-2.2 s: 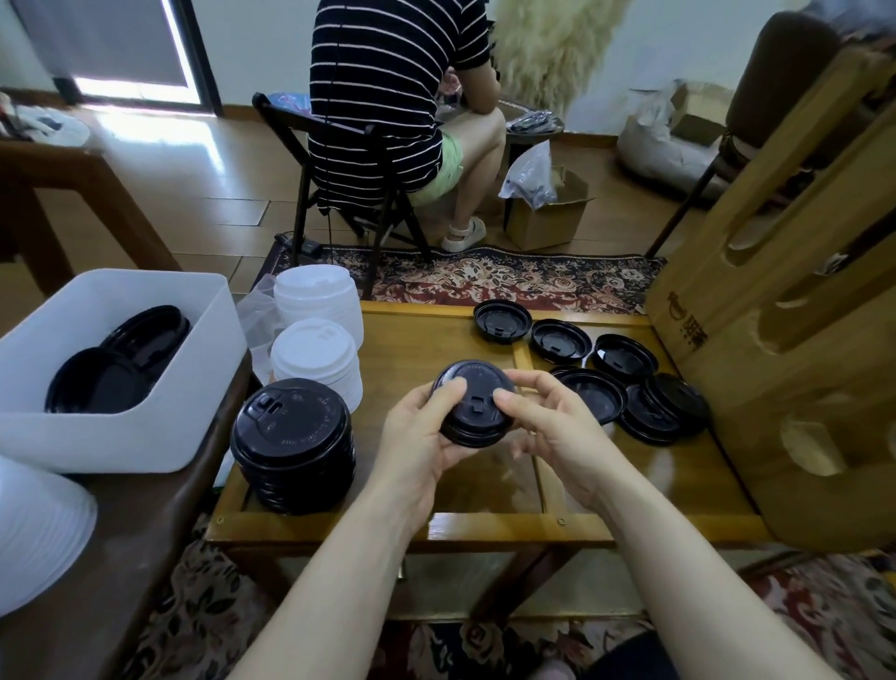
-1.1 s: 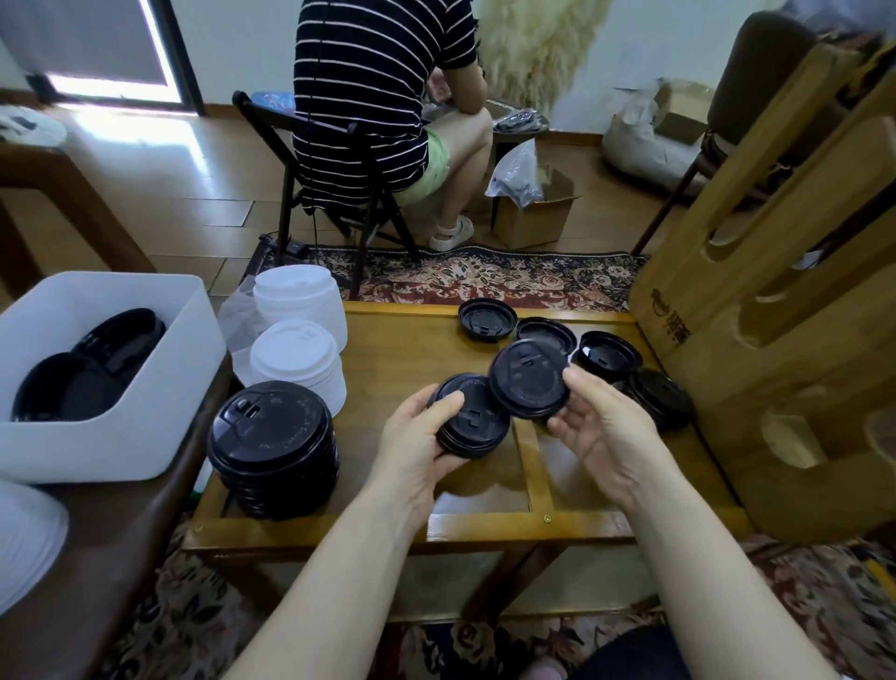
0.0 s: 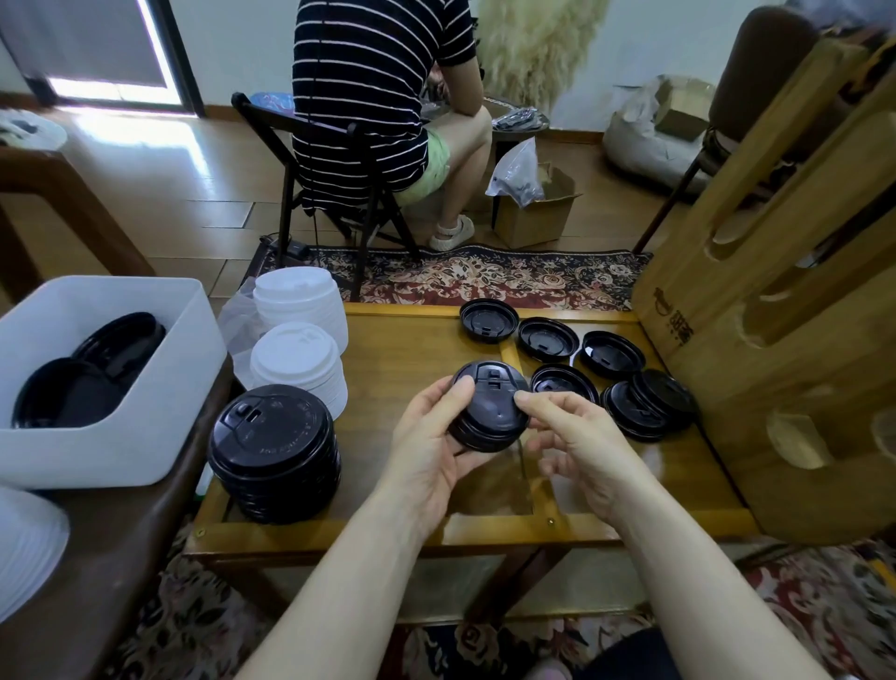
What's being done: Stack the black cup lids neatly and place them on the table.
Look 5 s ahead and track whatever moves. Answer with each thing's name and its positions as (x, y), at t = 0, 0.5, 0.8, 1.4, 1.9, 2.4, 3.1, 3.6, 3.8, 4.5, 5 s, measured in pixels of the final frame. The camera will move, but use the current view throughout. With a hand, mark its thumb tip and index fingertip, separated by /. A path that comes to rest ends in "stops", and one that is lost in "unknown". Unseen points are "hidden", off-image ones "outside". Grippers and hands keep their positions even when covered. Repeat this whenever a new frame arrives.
stack of small black cup lids: (486, 419) (481, 423) (476, 420) (450, 418) (457, 438) (465, 432) (462, 428) (476, 430) (473, 429) (447, 396) (458, 421)
small black cup lid: (489, 398) (481, 403) (475, 404) (451, 400) (449, 419) hidden hidden hidden hidden hidden hidden
small black cup lid: (563, 386) (563, 386) (563, 386) (546, 365) (501, 395) (477, 409) (462, 409) (476, 411) (473, 409) (449, 376) (449, 404)
small black cup lid: (547, 338) (547, 338) (547, 338) (547, 338) (547, 338) (547, 338) (547, 338) (547, 338) (547, 338) (536, 334) (505, 383)
left hand: (475, 382)/(472, 382) (462, 389)/(468, 390) (469, 402)/(464, 388) (446, 389)/(442, 379) (445, 396)/(459, 394) (438, 386)/(456, 383) (447, 395)/(455, 369) (466, 394)/(455, 376) (463, 391)/(455, 371) (435, 369)/(435, 348) (448, 385)/(443, 365)
right hand: (512, 394)/(517, 403) (509, 403)/(497, 411) (513, 398)/(503, 405) (565, 374)/(565, 375) (536, 380)/(513, 377) (503, 405)/(497, 377) (494, 396)/(480, 389) (506, 391)/(487, 398) (505, 385)/(487, 398) (539, 350)/(538, 348) (536, 371)/(519, 376)

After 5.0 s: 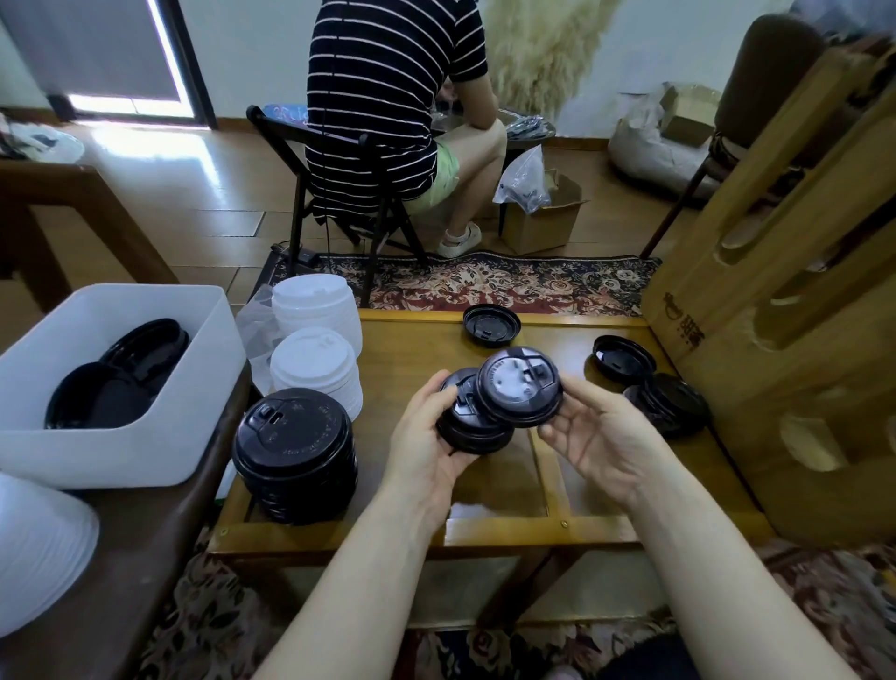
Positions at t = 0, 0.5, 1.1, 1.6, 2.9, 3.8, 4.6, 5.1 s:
stack of small black cup lids: (475, 422) (483, 422) (486, 425) (470, 422) (441, 363) (433, 357) stops
small black cup lid: (519, 386) (498, 388) (486, 400) (469, 399) (439, 345) (433, 341) stops
small black cup lid: (491, 325) (491, 325) (491, 325) (491, 325) (491, 325) (534, 404) (517, 426) (512, 429)
small black cup lid: (678, 400) (678, 400) (678, 400) (678, 400) (678, 400) (678, 400) (614, 402) (611, 392)
left hand: (463, 388)/(457, 369) (459, 387)/(461, 371) (459, 385)/(464, 378) (449, 380)/(449, 377) (436, 368)/(433, 330) (533, 410)/(523, 350) (503, 410)/(507, 410) (503, 397)/(511, 403)
right hand: (549, 374)/(532, 378) (529, 375)/(520, 387) (510, 381)/(507, 394) (493, 389)/(486, 389) (456, 380)/(457, 332) (561, 403)/(561, 405) (599, 411)/(619, 374) (591, 410)/(626, 358)

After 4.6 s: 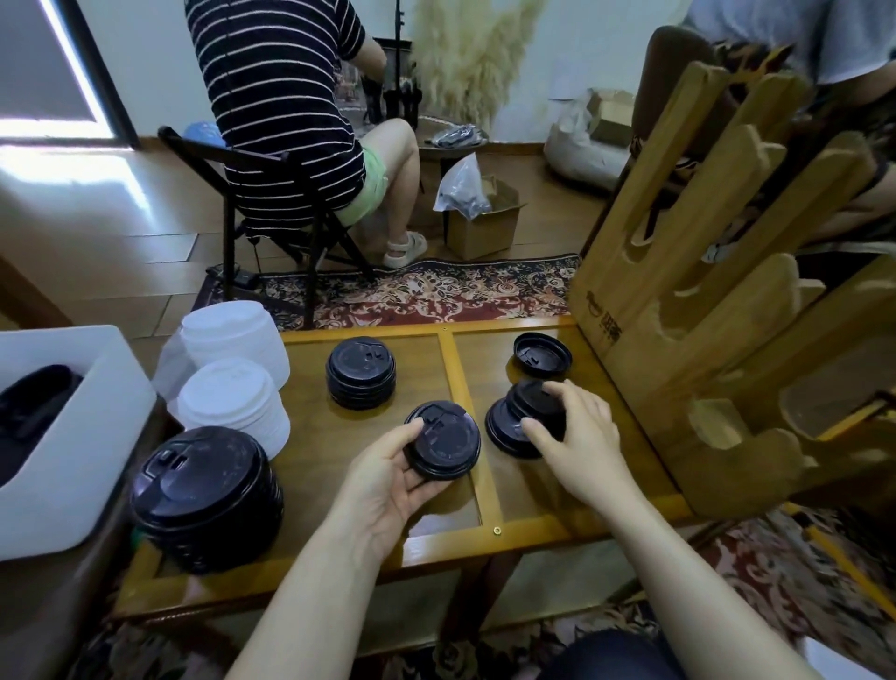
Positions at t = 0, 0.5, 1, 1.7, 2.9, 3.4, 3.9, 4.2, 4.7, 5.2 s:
small black cup lid: (442, 439) (437, 444) (426, 459) hidden hidden hidden hidden hidden hidden hidden
small black cup lid: (538, 404) (533, 395) (454, 442) (463, 424) (421, 425) (426, 433) hidden hidden hidden hidden
small black cup lid: (514, 429) (514, 429) (514, 429) hidden (514, 420) (486, 396) (423, 442) (425, 435) (441, 417) (433, 434)
left hand: (428, 425)/(435, 424) (426, 412)/(437, 416) (415, 408)/(452, 423) (422, 437)/(422, 400) (413, 416)/(421, 408) (403, 404)/(421, 412) (416, 406)/(450, 417) (412, 402)/(451, 412) (416, 420)/(443, 405) (398, 400)/(454, 412)
right hand: (524, 415)/(542, 376) (515, 415)/(546, 360) (455, 487)/(460, 382) (428, 461)/(477, 391) (506, 439)/(539, 374) (476, 427)/(499, 348) (430, 490)/(430, 373) (419, 472)/(438, 379) (430, 441)/(456, 380) (419, 467)/(440, 388)

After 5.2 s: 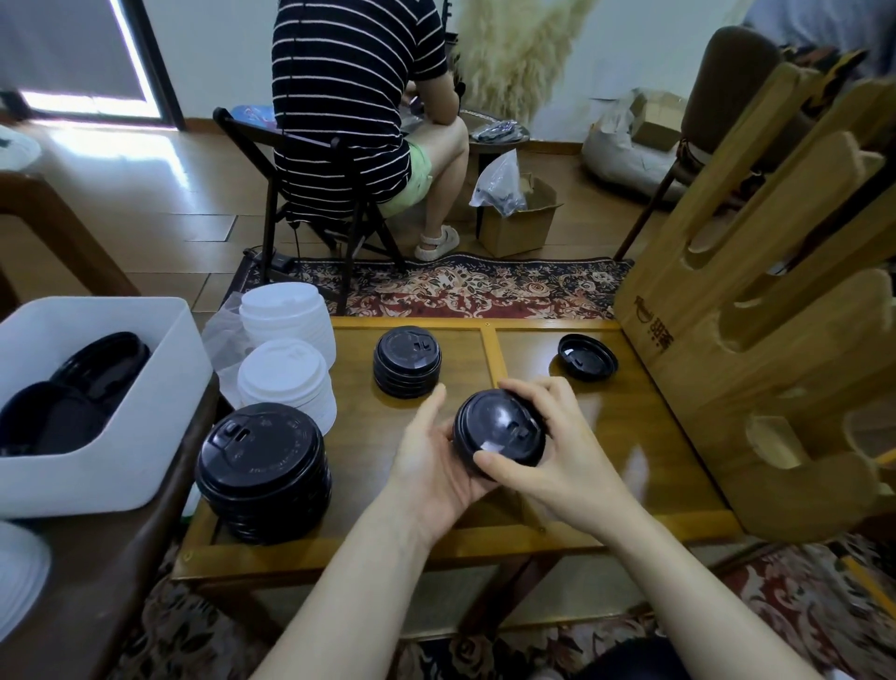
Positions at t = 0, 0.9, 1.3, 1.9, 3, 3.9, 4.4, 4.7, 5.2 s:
small black cup lid: (501, 428) (490, 419) (474, 407) (453, 422) (468, 434) hidden hidden hidden hidden
small black cup lid: (587, 358) (587, 358) (582, 353) (488, 387) (511, 407) (458, 395) (420, 319) (408, 316) (407, 327)
left hand: (451, 391)/(506, 407) (474, 404)/(486, 401) (457, 387)/(467, 385) (444, 395)/(436, 369) (458, 398)/(470, 383) (431, 372)/(441, 352) (410, 322)/(390, 297) (388, 327)/(388, 301) (390, 330)/(378, 319)
right hand: (475, 460)/(495, 383) (515, 411)/(511, 397) (574, 381)/(576, 368) (473, 429)/(485, 422) (512, 385)/(512, 367) (477, 391)/(471, 380) (441, 314)/(444, 309) (428, 305)/(427, 318) (427, 315)/(427, 319)

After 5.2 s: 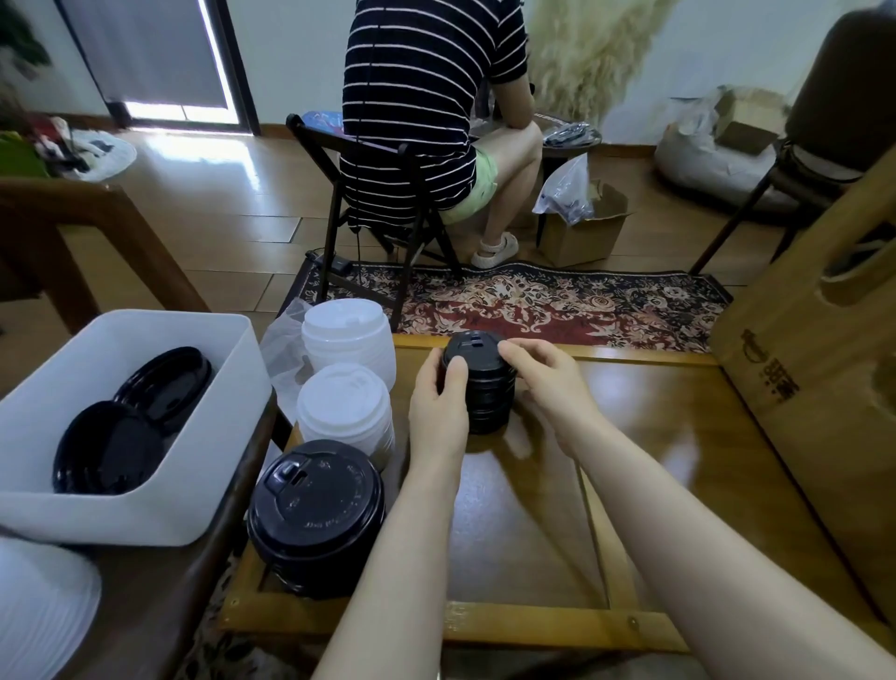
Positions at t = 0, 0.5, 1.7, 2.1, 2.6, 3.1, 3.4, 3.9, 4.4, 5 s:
small black cup lid: (477, 355) (482, 359) (487, 365) (486, 376) stops
large black cup lid: (108, 449) (108, 449) (108, 449) (108, 449) (108, 449) (108, 449) (108, 449) (103, 451) (108, 437) (65, 368)
large black cup lid: (164, 387) (164, 387) (164, 387) (164, 387) (164, 387) (164, 387) (164, 387) (167, 387) (180, 375) (246, 297)
left hand: (458, 357)/(445, 342) (481, 353)/(465, 345) (482, 364)/(453, 326) (495, 384)/(465, 332) (490, 425)/(466, 366) (263, 337)/(258, 259) (49, 352)/(65, 281) (126, 394)/(156, 358) (110, 384)/(141, 381) (36, 297)/(58, 293)
right hand: (500, 343)/(498, 346) (506, 352)/(498, 347) (518, 348)/(517, 347) (550, 367)/(549, 341) (506, 385)/(480, 357) (394, 351)/(371, 309) (228, 371)/(190, 318) (167, 368)/(140, 364) (211, 361)/(160, 378) (270, 331)/(255, 314)

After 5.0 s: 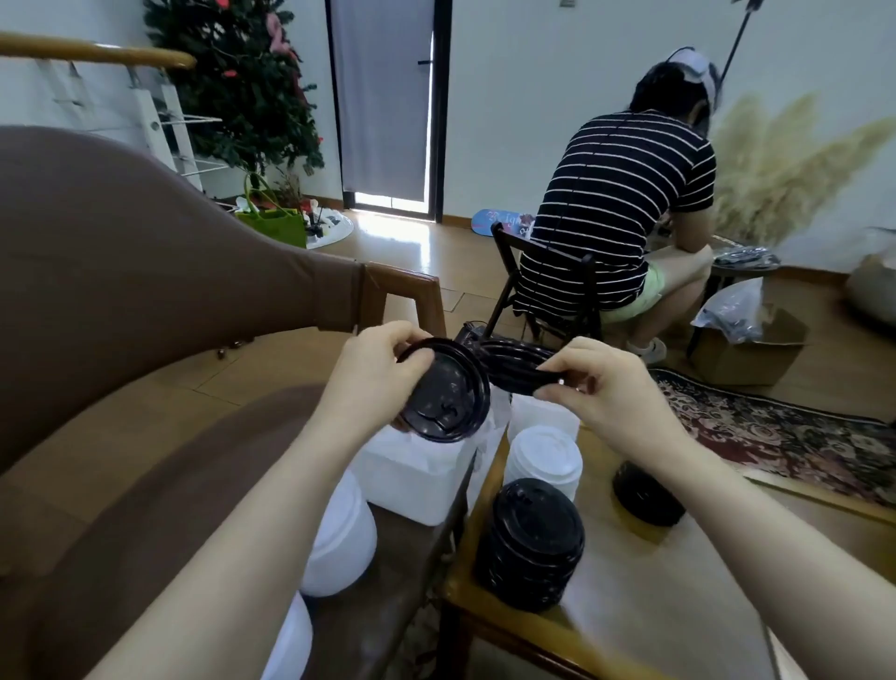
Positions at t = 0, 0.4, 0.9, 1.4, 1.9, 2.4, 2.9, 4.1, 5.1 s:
large black cup lid: (442, 390) (619, 507) (685, 537) (680, 539) (672, 558) (705, 576) (717, 598) (552, 519) (544, 511)
large black cup lid: (515, 366) (713, 488) (773, 517) (711, 538) (761, 532) (749, 586) (739, 630) (557, 546) (542, 533)
left hand: (429, 346)/(438, 346) (585, 464)/(594, 435) (661, 523)/(651, 503) (675, 497)/(695, 500) (692, 529)/(681, 508) (778, 648)/(684, 472) (776, 670)/(714, 490) (580, 578)/(572, 470) (440, 389)/(443, 334)
right hand: (536, 393)/(534, 380) (735, 547)/(743, 533) (779, 586)/(804, 586) (743, 604)/(743, 600) (783, 583)/(771, 585) (770, 596)/(730, 597) (732, 586)/(694, 564) (577, 510)/(569, 492) (511, 396)/(499, 375)

